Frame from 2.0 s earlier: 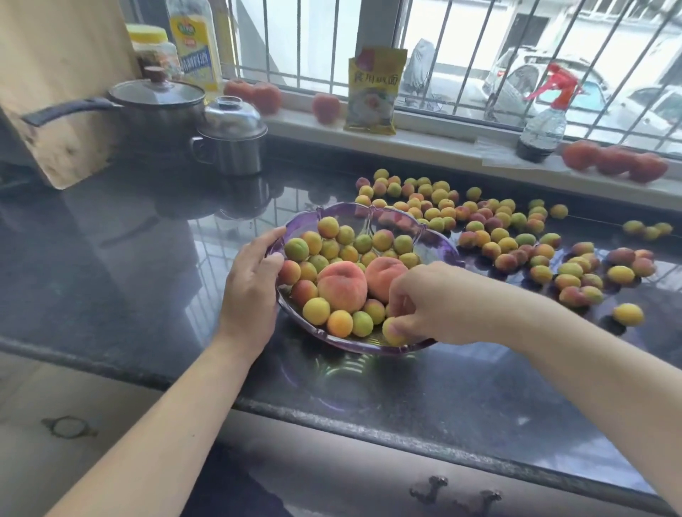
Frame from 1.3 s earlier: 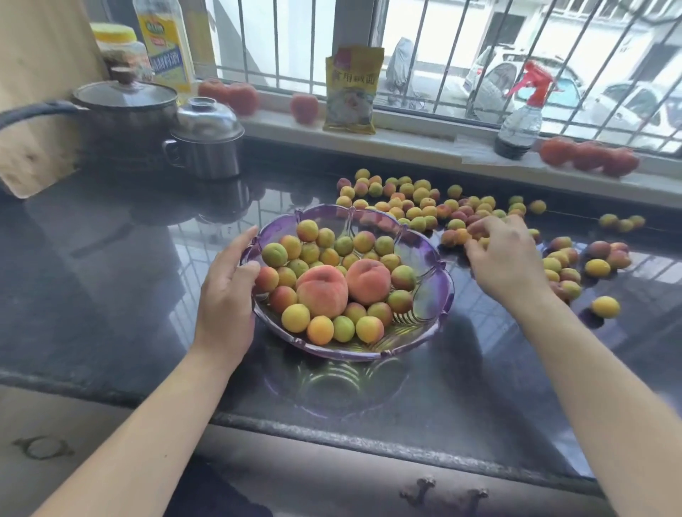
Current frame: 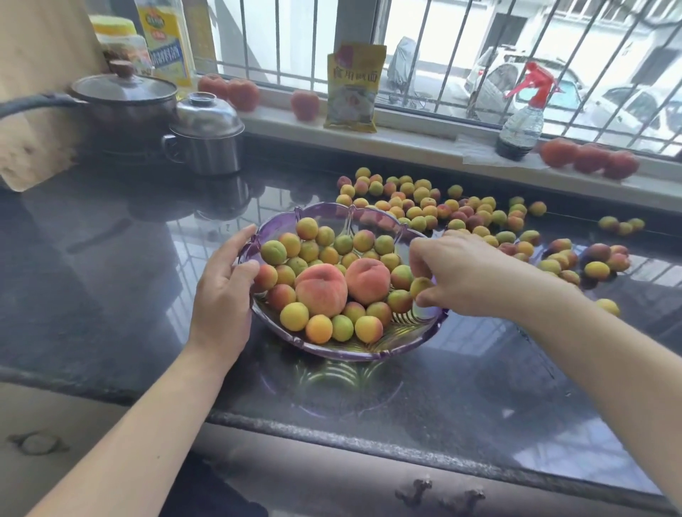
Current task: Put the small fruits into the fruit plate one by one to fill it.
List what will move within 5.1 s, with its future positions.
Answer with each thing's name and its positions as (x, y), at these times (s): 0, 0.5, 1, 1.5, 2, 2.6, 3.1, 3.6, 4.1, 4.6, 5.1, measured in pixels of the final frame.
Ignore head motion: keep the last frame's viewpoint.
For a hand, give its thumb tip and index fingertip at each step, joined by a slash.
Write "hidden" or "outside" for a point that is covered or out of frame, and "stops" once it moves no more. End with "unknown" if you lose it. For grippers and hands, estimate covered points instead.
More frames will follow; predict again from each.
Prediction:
yellow-orange apricot: (422, 289) (401, 251) stops
yellow-red apricot: hidden hidden hidden (420, 281) (401, 320) (402, 282) stops
yellow-green apricot: hidden hidden hidden hidden hidden hidden (458, 225) (384, 320) (385, 310) (385, 301) (385, 301)
orange apricot: hidden hidden hidden hidden hidden hidden hidden (473, 237) (473, 237) (463, 238) (447, 214)
left hand: (252, 261)/(255, 223) (251, 259)/(259, 225) (251, 260)/(263, 227) (252, 261)/(262, 227) (252, 264)/(262, 228) (255, 264)/(266, 228) (253, 266)/(266, 224) (289, 299)/(304, 242) (248, 235)/(262, 211) (251, 252)/(264, 219) (249, 251)/(264, 219)
right hand: (415, 292)/(416, 273) (488, 242)/(484, 230) (470, 253)/(475, 238) (414, 288)/(402, 270) (403, 312)/(386, 305) (439, 239)/(439, 217) (459, 219)/(455, 211) (375, 324)/(374, 310) (379, 295)/(392, 287) (459, 236)/(471, 233) (436, 222)/(431, 208)

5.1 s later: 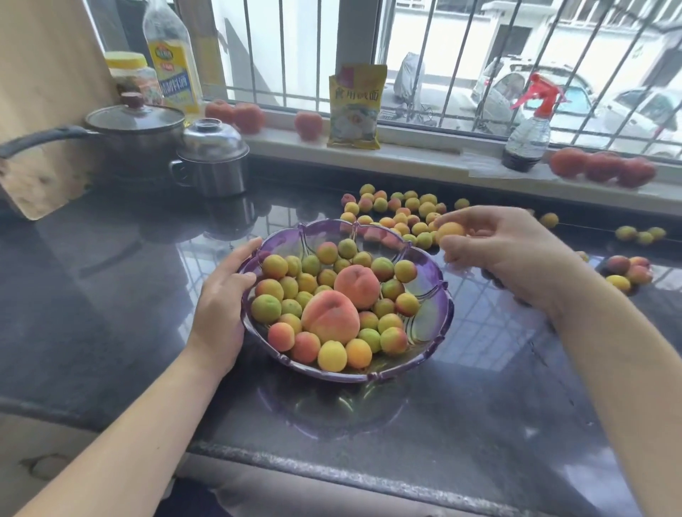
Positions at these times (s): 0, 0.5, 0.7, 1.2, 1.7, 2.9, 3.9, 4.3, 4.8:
orange apricot: (451, 232) (414, 324) (405, 289) stops
yellow-green apricot: hidden hidden hidden hidden (428, 233) (404, 327) stops
left hand: (249, 276)/(265, 242) (250, 277)/(263, 243) (251, 277)/(265, 244) (251, 278)/(269, 245) (251, 279)/(267, 242) (251, 279)/(271, 245) (252, 319)/(259, 251) (229, 246)/(250, 231) (233, 258)/(255, 240)
right hand: (439, 242)/(433, 227) (402, 313)/(409, 310) (405, 297)/(409, 297) (418, 246)/(421, 226) (421, 237)/(409, 224) (430, 235)/(443, 227) (371, 359)/(374, 331) (425, 247)/(424, 234) (399, 233)/(404, 219)

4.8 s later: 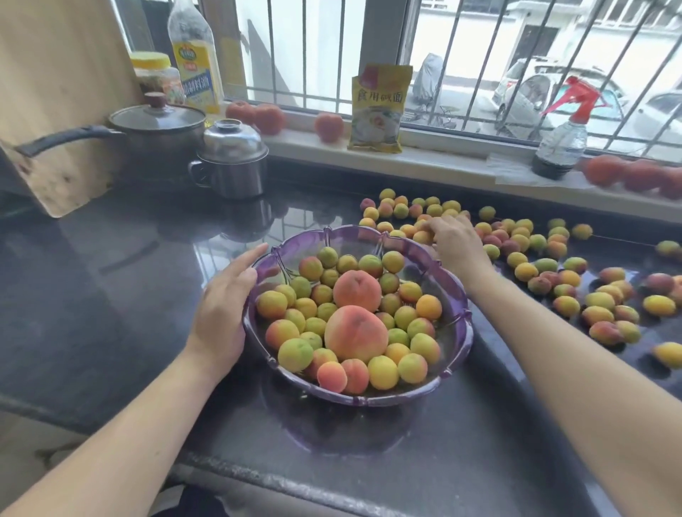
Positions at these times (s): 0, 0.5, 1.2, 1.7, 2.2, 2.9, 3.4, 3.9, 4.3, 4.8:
yellow-orange apricot: hidden (389, 363) (386, 378) stops
green-red apricot: hidden hidden hidden (459, 238) (441, 318) stops
yellow-red apricot: hidden hidden hidden hidden hidden hidden (454, 220) (411, 266) stops
left hand: (250, 266)/(273, 248) (255, 282)/(271, 243) (259, 290)/(279, 249) (260, 279)/(277, 244) (259, 285)/(276, 249) stops
right hand: (421, 242)/(426, 228) (372, 365)/(376, 351) (436, 256)/(440, 237) (448, 241)/(450, 229) (433, 314)/(432, 303) (405, 256)/(390, 229) (451, 225)/(448, 207) (408, 265)/(395, 254) (423, 230)/(414, 225) (402, 246)/(408, 222)

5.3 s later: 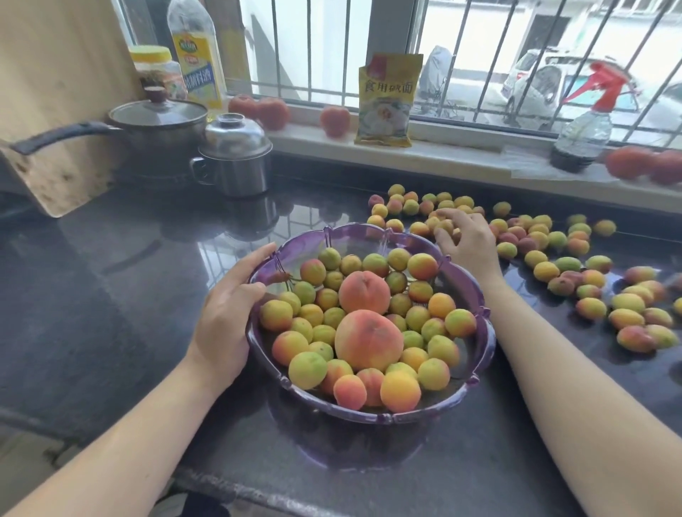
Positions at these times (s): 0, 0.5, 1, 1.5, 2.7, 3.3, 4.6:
purple fruit plate: (370, 323) (370, 323) (370, 323) (289, 295) (293, 299) stops
yellow apricot: (445, 228) (459, 282) (259, 233) stops
yellow-orange apricot: hidden hidden hidden hidden (368, 236) (331, 234) (331, 234)
yellow-orange apricot: hidden hidden hidden hidden hidden (394, 229) (313, 205)
left hand: (265, 285)/(282, 250) (261, 288)/(280, 249) (261, 292)/(279, 253) (178, 290)/(191, 250) (148, 274)/(169, 247) (174, 278)/(193, 253) (174, 280)/(190, 248)
right hand: (439, 228)/(439, 215) (439, 281)/(444, 268) (457, 246)/(461, 245) (374, 226)/(366, 242) (359, 238)/(359, 223) (426, 217)/(420, 208) (318, 214)/(318, 192)

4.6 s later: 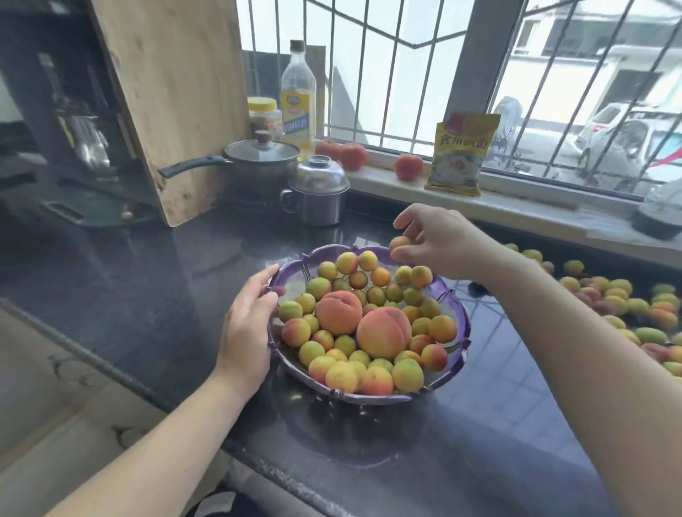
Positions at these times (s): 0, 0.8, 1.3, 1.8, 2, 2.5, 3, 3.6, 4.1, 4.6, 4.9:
purple fruit plate: (368, 323) (368, 323) (368, 323) (376, 330) (377, 329) (377, 330) (377, 332) (386, 343) stops
yellow-orange apricot: (402, 246) (349, 268) stops
orange apricot: (481, 278) (481, 278) (482, 281) (465, 277) (437, 269) (405, 268) stops
yellow apricot: hidden hidden hidden hidden hidden hidden hidden (427, 280) (368, 310) stops
left hand: (270, 292)/(286, 267) (271, 293)/(286, 267) (270, 295)/(288, 267) (294, 321)/(287, 306) (279, 309)/(280, 299) (291, 300)/(302, 275) (291, 302)/(302, 275) (289, 304)/(291, 291) (288, 307)/(293, 293) stops
right hand: (394, 252)/(395, 232) (485, 279)/(477, 262) (475, 281)/(474, 269) (452, 282)/(458, 259) (429, 272)/(433, 254) (497, 265)/(491, 254) (523, 291)/(524, 288) (415, 286)/(412, 268) (386, 273)/(391, 275) (517, 290)/(518, 275) (511, 258)/(515, 252)

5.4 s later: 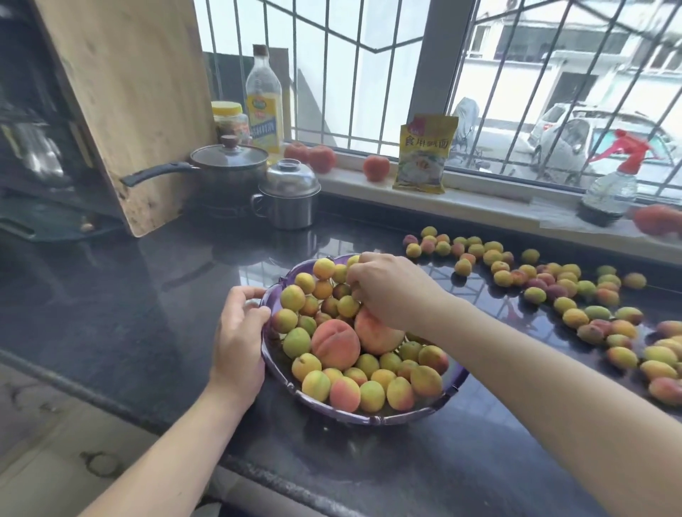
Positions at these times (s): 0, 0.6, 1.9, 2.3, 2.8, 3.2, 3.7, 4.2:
yellow-green apricot: (462, 270) (436, 300) stops
yellow-orange apricot: (462, 268) hidden (379, 289) (453, 287) stops
green-red apricot: hidden hidden hidden hidden (596, 335) (590, 294) (523, 293) (465, 291)
left hand: (266, 310)/(273, 299) (268, 307)/(274, 299) (265, 308)/(278, 297) (342, 307)/(352, 306) (361, 315)/(366, 296) stops
right hand: (361, 283)/(348, 283) (442, 276)/(443, 257) (394, 285)/(371, 273) (607, 346)/(595, 327) (599, 345)/(601, 341) (587, 286)/(578, 271) (453, 280)/(454, 272) (659, 371)/(674, 363)

